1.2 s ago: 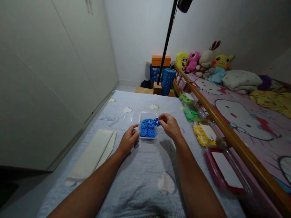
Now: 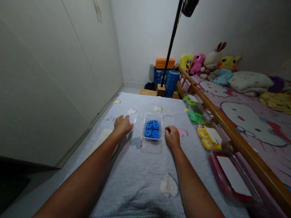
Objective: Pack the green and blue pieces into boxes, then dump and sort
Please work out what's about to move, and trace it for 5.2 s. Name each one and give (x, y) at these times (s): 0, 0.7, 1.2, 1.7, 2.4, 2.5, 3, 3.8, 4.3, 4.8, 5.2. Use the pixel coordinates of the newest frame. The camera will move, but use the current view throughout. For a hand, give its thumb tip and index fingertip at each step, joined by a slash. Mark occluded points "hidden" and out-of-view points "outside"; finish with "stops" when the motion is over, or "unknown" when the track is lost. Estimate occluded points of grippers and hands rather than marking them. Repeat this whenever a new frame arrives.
clear plastic tub of blue discs: (152, 127) (152, 127) (152, 127) (152, 127) (152, 127) (152, 127) (153, 127) (156, 127) (169, 123) (170, 122) (171, 116)
clear plastic lid: (131, 119) (129, 120) (127, 119) (137, 111) (154, 122) (154, 123) (153, 125) (156, 124) (169, 120) (170, 119) (171, 113)
left hand: (131, 124)/(128, 118) (120, 121)/(120, 120) (121, 116)/(121, 114) (135, 108)/(134, 107) (142, 121)/(144, 114) (142, 121)/(142, 115) (146, 127)/(145, 124) (149, 127)/(147, 129) (164, 123)/(160, 124) (160, 122)/(157, 122) (153, 127)/(152, 124)
right hand: (167, 131)/(164, 130) (167, 130)/(164, 131) (167, 130)/(164, 131) (170, 126)/(168, 127) (167, 126)/(167, 127) (166, 127)/(167, 128) (161, 128)/(163, 133) (164, 126)/(166, 130) (178, 124)/(180, 127) (173, 126)/(175, 129) (176, 120)/(178, 122)

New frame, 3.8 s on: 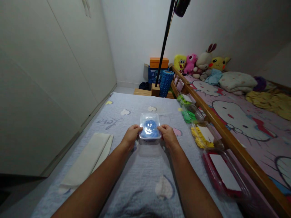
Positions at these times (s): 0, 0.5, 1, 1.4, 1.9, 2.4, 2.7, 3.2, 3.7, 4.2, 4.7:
clear plastic tub of blue discs: (150, 128) (163, 124) (164, 122) (165, 116) (172, 104) (173, 102) stops
clear plastic lid: (150, 125) (163, 120) (164, 119) (166, 113) (173, 100) (174, 98) stops
clear clamshell box with white label: (224, 173) (224, 173) (224, 173) (224, 173) (224, 173) (224, 173) (224, 173) (224, 173) (224, 173) (215, 170) (213, 171)
left hand: (143, 128)/(141, 131) (159, 123)/(155, 125) (154, 123)/(152, 123) (147, 128)/(147, 124) (147, 130)/(148, 128) (147, 130)/(148, 129) (147, 130)/(148, 129) (147, 130)/(149, 130) (147, 131)/(150, 130) (172, 146)/(174, 141) (211, 160)/(206, 158)
right hand: (158, 127)/(160, 130) (172, 124)/(175, 127) (168, 126)/(170, 129) (170, 120)/(173, 122) (175, 106)/(177, 107) (175, 103)/(177, 104) (176, 104)/(176, 106) (168, 123)/(170, 121) (168, 140)/(167, 139) (209, 148)/(205, 145) (213, 159)/(208, 160)

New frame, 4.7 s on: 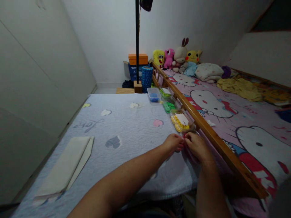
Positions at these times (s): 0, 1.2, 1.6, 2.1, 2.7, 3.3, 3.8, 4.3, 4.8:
clear clamshell box with white label: (190, 150) (144, 135) (144, 135) (144, 135) (143, 134) (141, 131) (139, 131) stops
red building bricks: hidden (144, 137) (144, 137) (144, 136) (143, 135) (141, 132) (138, 132) stops
left hand: (185, 140)/(182, 139) (136, 132)/(133, 130) (138, 135)/(134, 131) (138, 136)/(134, 128) (143, 149)/(142, 140) (141, 146)/(144, 144) (147, 145)/(147, 146) (146, 145)/(148, 145) (147, 144)/(145, 145)
right hand: (187, 139)/(184, 140) (155, 136)/(155, 133) (156, 136)/(154, 136) (154, 135)/(155, 133) (152, 133)/(154, 132) (151, 134)/(153, 132) (149, 137)/(150, 133) (148, 137)/(149, 134) (147, 138)/(148, 135)

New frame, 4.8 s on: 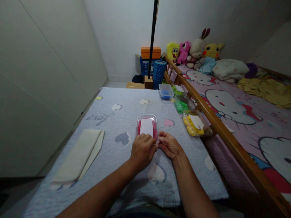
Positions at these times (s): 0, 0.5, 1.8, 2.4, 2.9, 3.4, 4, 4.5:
clear clamshell box with white label: (147, 129) (147, 129) (149, 128) (141, 125) (140, 125) (140, 125) (139, 121) (139, 125)
red building bricks: (147, 130) (147, 130) (149, 128) (139, 126) stops
left hand: (157, 145)/(155, 145) (156, 143)/(154, 145) (155, 145)/(156, 135) (157, 135)/(157, 130) (158, 129)/(158, 130) (157, 130)/(157, 132) (150, 118)/(151, 120) (125, 116)/(125, 111)
right hand: (158, 138)/(159, 135) (158, 141)/(159, 136) (159, 116)/(162, 118) (159, 125)/(160, 127) (157, 129)/(158, 129) unknown

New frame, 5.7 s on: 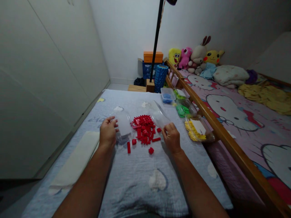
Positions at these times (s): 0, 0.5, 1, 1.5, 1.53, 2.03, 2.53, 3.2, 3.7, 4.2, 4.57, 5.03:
clear clamshell box with white label: (143, 119) (147, 115) (141, 119) (143, 120) (143, 120) (143, 120) (140, 119) (116, 105) (108, 101) (109, 98) (107, 95) (107, 95)
clear clamshell box with torn white label: (198, 128) (198, 128) (198, 128) (198, 128) (198, 128) (198, 128) (198, 128) (198, 128) (195, 126) (190, 126) (187, 127) (189, 129)
yellow snowflake discs: (194, 131) (194, 131) (194, 131) (194, 131) (194, 131) (194, 131) (194, 131) (194, 131) (190, 126) (183, 125) (183, 128) (186, 131)
left hand: (117, 121)/(115, 118) (115, 116)/(114, 111) (148, 129)/(151, 124) (136, 119)/(131, 111) (134, 118)/(128, 111) (131, 117)/(129, 117) (128, 118)/(123, 119) (106, 108)/(103, 109) (102, 103)/(99, 104) (108, 101)/(106, 102) (109, 97)/(107, 98) (108, 99)/(106, 100)
right hand: (163, 129)/(164, 134) (169, 119)/(172, 121) (157, 118)/(160, 123) (155, 120)/(159, 123) (155, 121)/(159, 124) (157, 121)/(160, 124) (155, 118)/(158, 121) (187, 123)/(190, 122) (192, 131)/(195, 130) (185, 130)/(187, 129) (184, 130)/(187, 129) (196, 130)/(200, 129)

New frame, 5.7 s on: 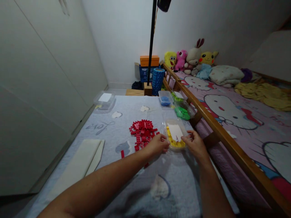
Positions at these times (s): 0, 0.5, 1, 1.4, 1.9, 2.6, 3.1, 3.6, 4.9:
clear clamshell box with torn white label: (176, 134) (173, 135) (151, 130) (149, 130) (138, 128) (140, 122) (141, 121) (138, 123) (108, 96)
yellow snowflake discs: (175, 139) (176, 139) (163, 135) (167, 135) (152, 132) (149, 140) stops
left hand: (171, 143)/(167, 139) (161, 138)/(158, 137) (127, 134)/(124, 133) (121, 136)/(119, 134) (119, 137)/(117, 135) (118, 136)/(117, 132) (134, 135)/(134, 131) (137, 138)/(135, 136) (99, 105)/(97, 105)
right hand: (182, 136)/(186, 132) (184, 135)/(185, 133) (167, 134)/(169, 126) (166, 140)/(176, 127) (153, 142)/(157, 126) (161, 129)/(171, 116) (152, 132)/(158, 122) (153, 134)/(155, 127) (165, 125)/(169, 120)

